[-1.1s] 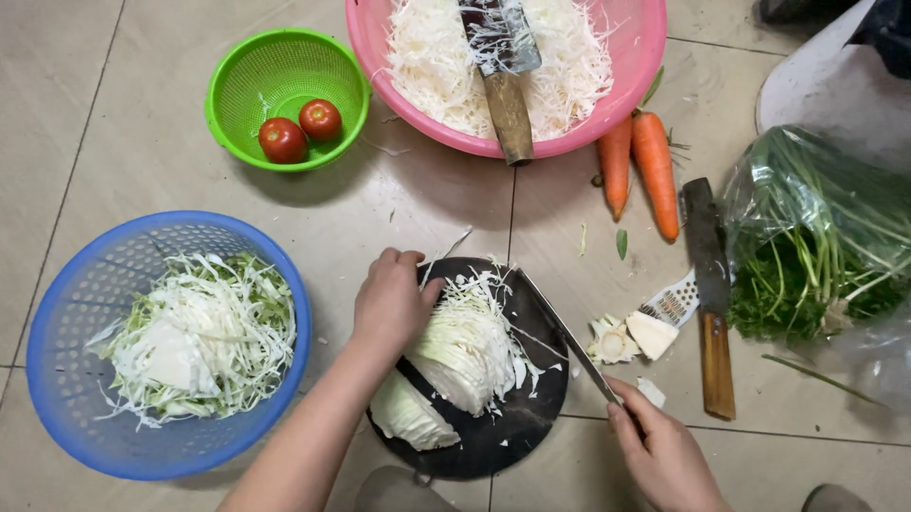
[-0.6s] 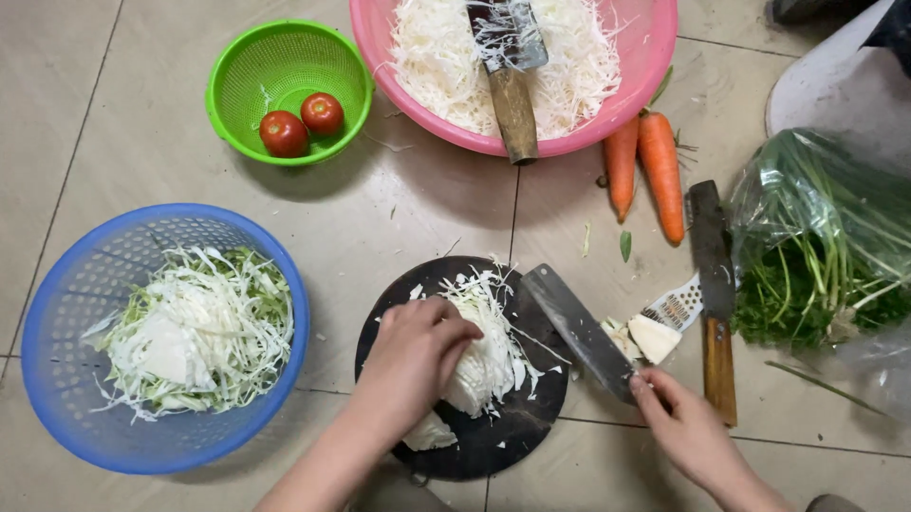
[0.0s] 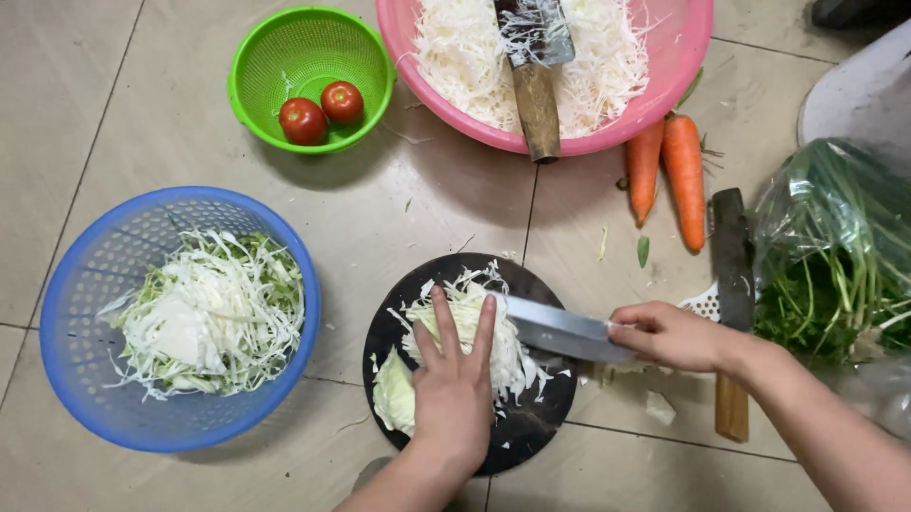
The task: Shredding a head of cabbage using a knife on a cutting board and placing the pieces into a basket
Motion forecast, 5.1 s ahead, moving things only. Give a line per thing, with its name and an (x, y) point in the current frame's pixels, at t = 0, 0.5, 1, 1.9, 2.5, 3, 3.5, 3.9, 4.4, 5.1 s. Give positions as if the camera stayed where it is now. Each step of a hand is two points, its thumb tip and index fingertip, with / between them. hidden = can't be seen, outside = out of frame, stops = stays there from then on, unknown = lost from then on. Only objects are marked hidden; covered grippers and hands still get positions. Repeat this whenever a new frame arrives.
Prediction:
kitchen knife with dark blade: (575, 334) (565, 385) (336, 344) (580, 355) (525, 457) (482, 404) (486, 358) (504, 346) (465, 377) (478, 411)
cabbage wedge: (394, 394) (394, 394) (394, 394) (411, 407) (414, 414) (420, 424) (439, 408) (424, 368) (426, 364) (429, 357)
bunch of shredded cabbage: (477, 338) (473, 352) (224, 301) (169, 339) stops
left hand: (470, 384)/(488, 297) (445, 406)/(506, 327) (235, 399)/(244, 269) (378, 342)/(404, 305) (393, 405)/(420, 359) (406, 413)/(424, 401) (426, 439)/(429, 401) (429, 366)/(390, 360) (428, 387)/(416, 353) (415, 402)/(415, 340)
right hand: (605, 335)/(629, 354) (597, 398)/(607, 416) (382, 362)/(398, 370) (619, 430)/(620, 406) (603, 475)/(597, 457) (538, 450)/(532, 429) (534, 414)/(532, 398) (531, 425)/(537, 393) (524, 458)/(516, 422) outside/(528, 465)

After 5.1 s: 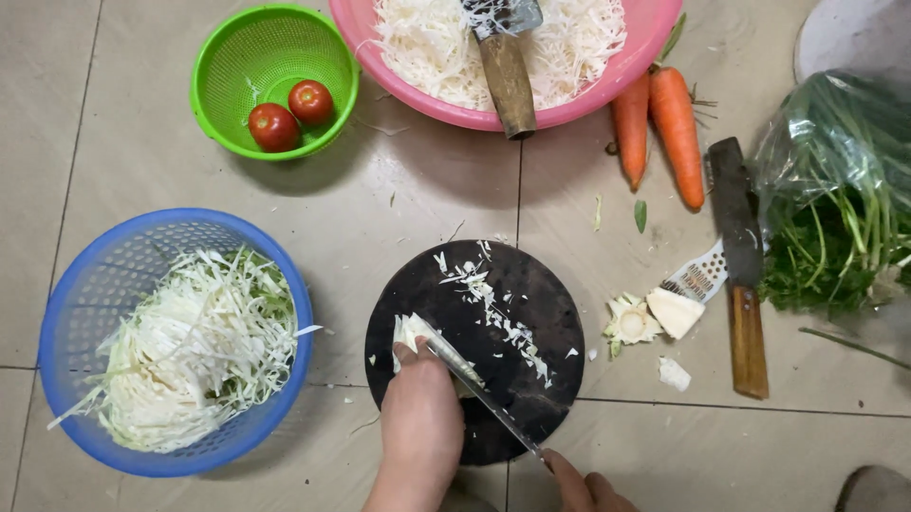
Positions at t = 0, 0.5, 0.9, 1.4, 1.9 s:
kitchen knife with dark blade: (487, 400) (468, 371) (450, 350) (481, 399) (449, 355)
left hand: (419, 400)/(413, 337) (438, 383)/(418, 340) (442, 379)/(415, 343) (410, 395)/(409, 358) (442, 387)/(405, 349)
right hand: (559, 497)/(542, 449) (515, 435)/(516, 412) (496, 410)/(496, 391) (551, 505)/(550, 454) (502, 430)/(501, 411)

